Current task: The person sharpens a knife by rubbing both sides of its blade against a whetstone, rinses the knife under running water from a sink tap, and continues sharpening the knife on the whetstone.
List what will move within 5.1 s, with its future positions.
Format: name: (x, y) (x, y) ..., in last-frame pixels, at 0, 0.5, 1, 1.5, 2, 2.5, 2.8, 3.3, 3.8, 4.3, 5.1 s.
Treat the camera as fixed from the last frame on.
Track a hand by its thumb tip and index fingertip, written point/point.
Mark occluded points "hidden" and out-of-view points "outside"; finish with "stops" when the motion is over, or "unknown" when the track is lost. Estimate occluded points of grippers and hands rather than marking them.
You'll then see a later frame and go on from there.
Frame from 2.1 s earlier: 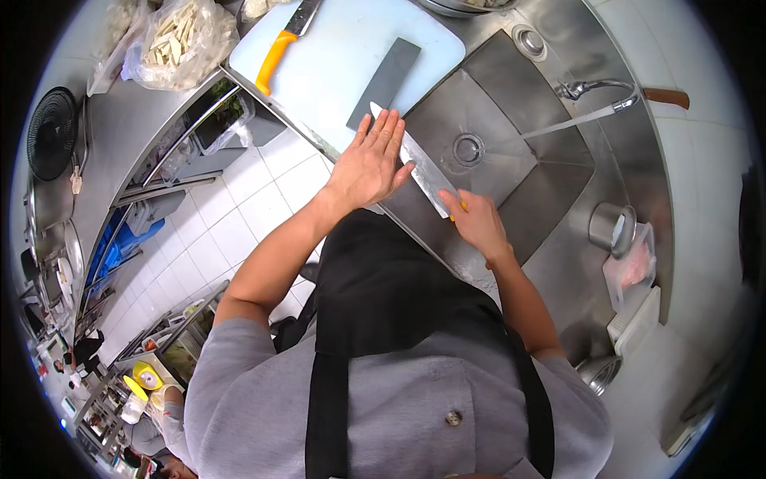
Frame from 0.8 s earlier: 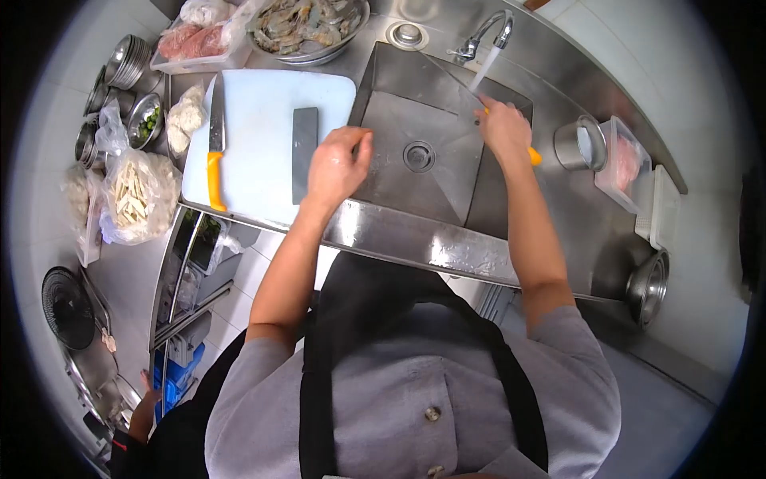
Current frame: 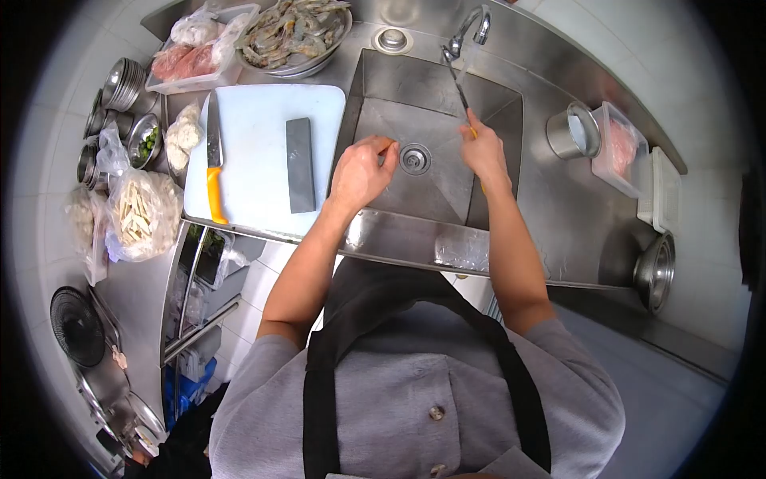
long chef's knife with yellow handle: (463, 102) (394, 174) (356, 176) (350, 171) (346, 185) (336, 171) (357, 215) (350, 194) (345, 179) (358, 206) (321, 150)
left hand: (396, 146)/(392, 144) (374, 163)/(362, 130) (336, 167)/(306, 140) (328, 170)/(305, 140) (327, 181)/(302, 153) (307, 163)/(291, 137) (341, 219)/(318, 188) (331, 195)/(306, 166) (321, 178)/(299, 149) (334, 204)/(315, 177) (291, 154)/(289, 131)
right hand: (463, 128)/(468, 112) (410, 174)/(416, 193) (368, 178)/(389, 194) (361, 176)/(387, 186) (361, 194)/(388, 202) (343, 175)/(370, 185) (372, 225)/(395, 229) (361, 206)/(387, 211) (358, 195)/(382, 201) (370, 214)/(397, 222) (322, 156)/(344, 162)

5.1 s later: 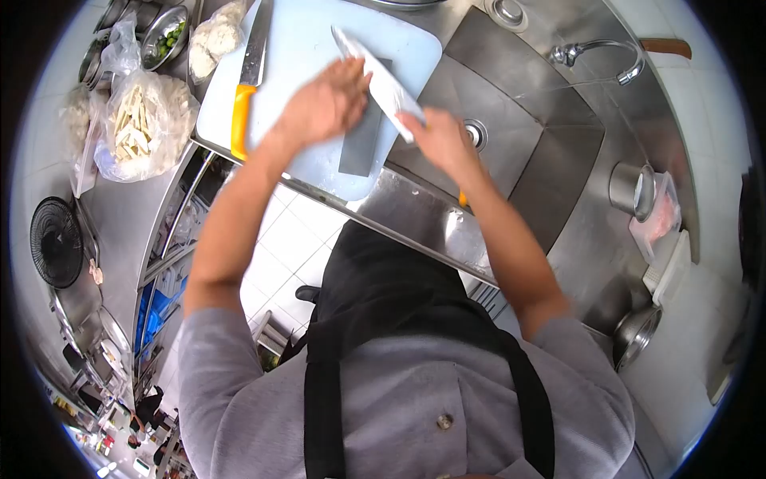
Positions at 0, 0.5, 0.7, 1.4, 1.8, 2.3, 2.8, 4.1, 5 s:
long chef's knife with yellow handle: (399, 108) (390, 98) (385, 69) (391, 100) (400, 99) (440, 179) (442, 157) (445, 189) (424, 166)
left hand: (360, 101)/(366, 71) (361, 96)/(363, 60) (357, 68)/(355, 31) (366, 91)/(359, 52) (376, 84)/(368, 50) (422, 178)/(405, 141) (422, 149)/(402, 110) (431, 193)/(416, 153) (409, 174)/(396, 136)
right hand: (399, 117)/(418, 129) (384, 105)/(409, 116) (377, 82)/(404, 96) (387, 114)/(408, 124) (399, 113)/(422, 124) (446, 195)/(471, 194) (445, 170)/(469, 186) (456, 199)/(478, 206) (434, 176)/(455, 186)

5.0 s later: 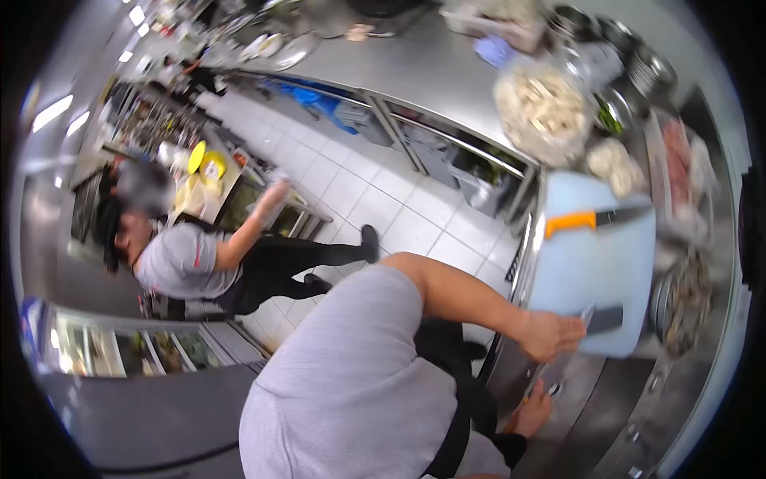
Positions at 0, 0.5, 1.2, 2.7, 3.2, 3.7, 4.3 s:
long chef's knife with yellow handle: (554, 369) (581, 348) (593, 344) (595, 345) (596, 341) (594, 341) (607, 349)
left hand: (548, 360)/(574, 343) (582, 340)/(606, 318) (606, 329)/(620, 308) (610, 327)/(620, 316) (609, 328)/(622, 320) (604, 326)/(616, 316) (609, 331)/(620, 326)
right hand: (548, 378)/(539, 393) (577, 351)/(565, 374) (590, 345)/(575, 365) (585, 345)/(572, 358) (584, 346)/(571, 360) (587, 347)/(573, 360) (595, 375)/(578, 381)

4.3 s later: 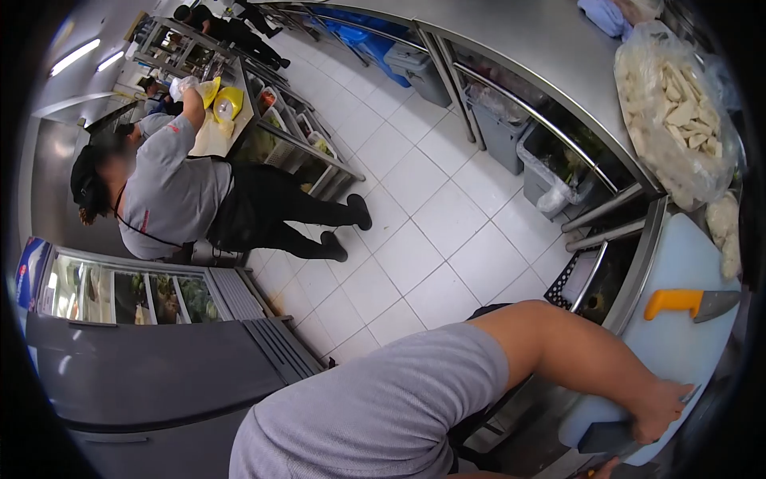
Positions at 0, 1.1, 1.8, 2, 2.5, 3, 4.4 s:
long chef's knife with yellow handle: (630, 449) (631, 443) (637, 432) (635, 434) (632, 437) (629, 448) (626, 453)
left hand: (644, 439)/(655, 432) (641, 435)/(654, 427) (643, 433)/(653, 418) (642, 437)/(652, 422) (643, 428)/(654, 415) (640, 434)/(652, 420) (649, 433)/(672, 428)
right hand: (603, 468)/(585, 466) (607, 458)/(587, 469) (616, 438)/(599, 443) (616, 440)/(599, 441) (619, 443)/(600, 443) (623, 463)/(602, 460) (618, 458)/(596, 460)

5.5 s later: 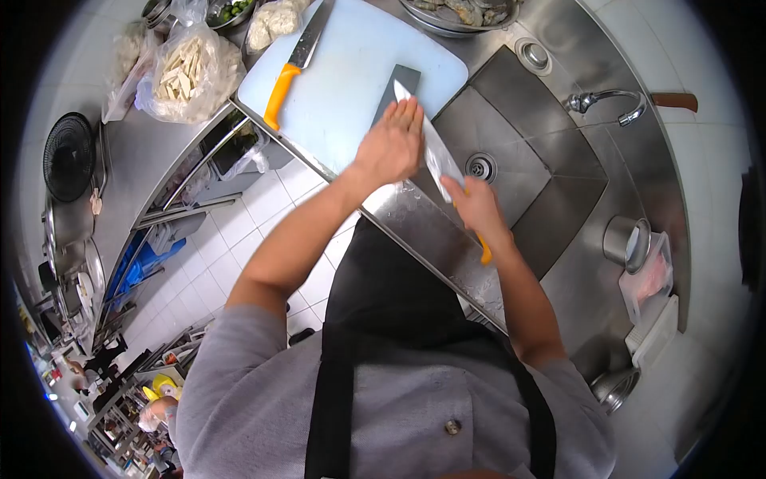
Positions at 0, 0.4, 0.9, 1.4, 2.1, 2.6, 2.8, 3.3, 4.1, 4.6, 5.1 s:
long chef's knife with yellow handle: (442, 165) (430, 135) (416, 89) (415, 85) (413, 83) (422, 142) (428, 140) (446, 173) (431, 154) (421, 139) (426, 58)
left hand: (419, 137)/(417, 107) (406, 103)/(406, 76) (394, 58)/(393, 33) (390, 66)/(395, 41) (388, 62)/(394, 38) (394, 130)/(400, 97) (401, 126)/(407, 96) (417, 158)/(420, 128) (403, 139)/(409, 109) (393, 122)/(401, 93) outside
right hand: (442, 180)/(459, 199) (429, 153)/(444, 167) (410, 91)/(426, 118) (407, 92)/(430, 110) (406, 87)/(428, 104) (418, 154)/(438, 168) (426, 152)/(446, 167) (445, 185)/(464, 196) (429, 166)/(446, 181) (418, 151)/(435, 163) (429, 75)/(445, 75)

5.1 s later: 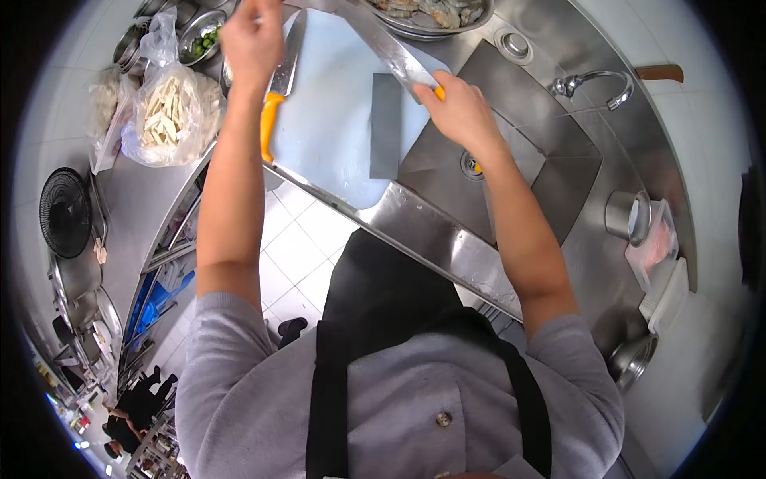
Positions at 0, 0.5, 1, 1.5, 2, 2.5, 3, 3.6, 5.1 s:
long chef's knife with yellow handle: (409, 72) (433, 141) (428, 137) (420, 148) (421, 172) (373, 124) (426, 157) (437, 131) (440, 133)
left hand: outside (381, 106)/(378, 78) (373, 106)/(376, 79) (367, 119)/(369, 92) (366, 153)/(371, 120) (327, 147)/(313, 122) (379, 160)/(376, 128) (390, 125)/(393, 93) (388, 129)/(393, 96)
right hand: (415, 90)/(430, 85) (440, 181)/(435, 148) (435, 176)/(435, 149) (431, 188)/(429, 162) (435, 191)/(429, 167) (407, 142)/(389, 127) (449, 188)/(437, 168) (460, 173)/(454, 152) (458, 168)/(451, 143)

